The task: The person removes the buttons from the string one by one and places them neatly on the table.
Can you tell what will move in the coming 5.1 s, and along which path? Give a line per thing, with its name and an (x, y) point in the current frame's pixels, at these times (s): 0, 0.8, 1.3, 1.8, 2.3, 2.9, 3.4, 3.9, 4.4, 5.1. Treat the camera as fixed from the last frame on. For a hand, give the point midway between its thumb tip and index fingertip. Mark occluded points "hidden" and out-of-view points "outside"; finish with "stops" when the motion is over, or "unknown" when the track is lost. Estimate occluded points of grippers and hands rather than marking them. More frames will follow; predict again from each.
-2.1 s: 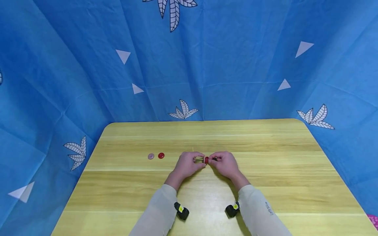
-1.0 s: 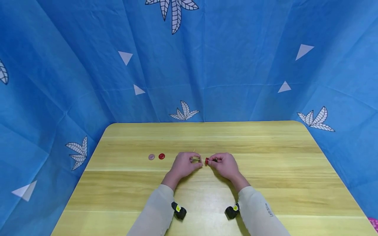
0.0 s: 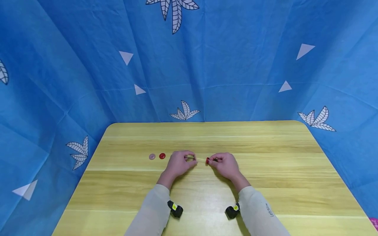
pale pink button: (196, 157) (192, 156) (189, 155) (186, 155) (183, 154) (181, 154) (179, 153) (177, 152) (174, 152) (169, 153)
left hand: (198, 160) (194, 158) (192, 158) (189, 157) (186, 156) (184, 155) (182, 154) (179, 153) (176, 153) (172, 154)

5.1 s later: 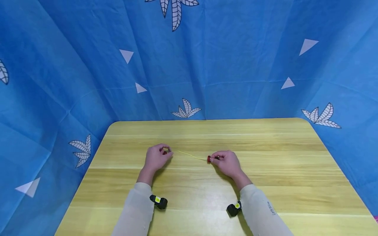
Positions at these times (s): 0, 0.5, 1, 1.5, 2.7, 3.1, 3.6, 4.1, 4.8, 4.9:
pale pink button: (171, 150) (164, 150) (158, 149) (152, 150) (144, 155) (144, 154) (144, 155) (145, 155) hidden hidden
left hand: (173, 151) (167, 150) (161, 150) (156, 151) (146, 156) (148, 155) (148, 154) (148, 154) (150, 146) (151, 145)

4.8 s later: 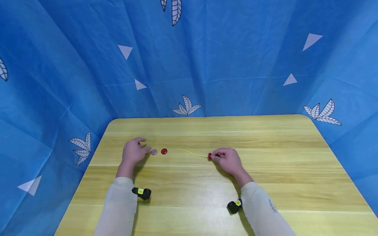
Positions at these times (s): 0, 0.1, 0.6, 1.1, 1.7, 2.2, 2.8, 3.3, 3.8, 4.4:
left hand: (151, 143) (151, 142) (159, 138) (166, 137) (174, 137) (180, 139) (185, 143) (189, 146) (193, 149) (198, 152)

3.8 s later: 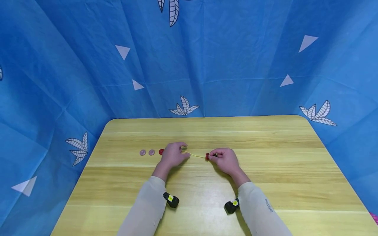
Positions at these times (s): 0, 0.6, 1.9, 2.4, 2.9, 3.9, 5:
yellow string: (194, 155) (197, 156) (200, 155) (204, 155) (201, 154) (202, 156) (198, 156)
left hand: (190, 150) (196, 152) (206, 156) (205, 154) (205, 155) (210, 157) (205, 157)

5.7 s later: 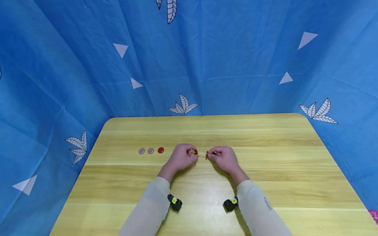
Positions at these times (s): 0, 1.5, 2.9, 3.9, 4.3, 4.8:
red button: (196, 152) (183, 149) (173, 147) (164, 150) (162, 151) (160, 154)
left hand: (199, 153) (186, 149) (177, 148) (167, 152) (165, 153) (163, 156)

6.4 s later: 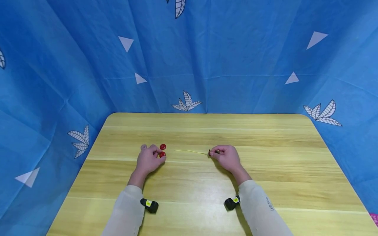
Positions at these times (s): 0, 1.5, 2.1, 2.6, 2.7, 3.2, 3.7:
left hand: (165, 155) (166, 153) (166, 148) (171, 144) (173, 143) (180, 141) (186, 139)

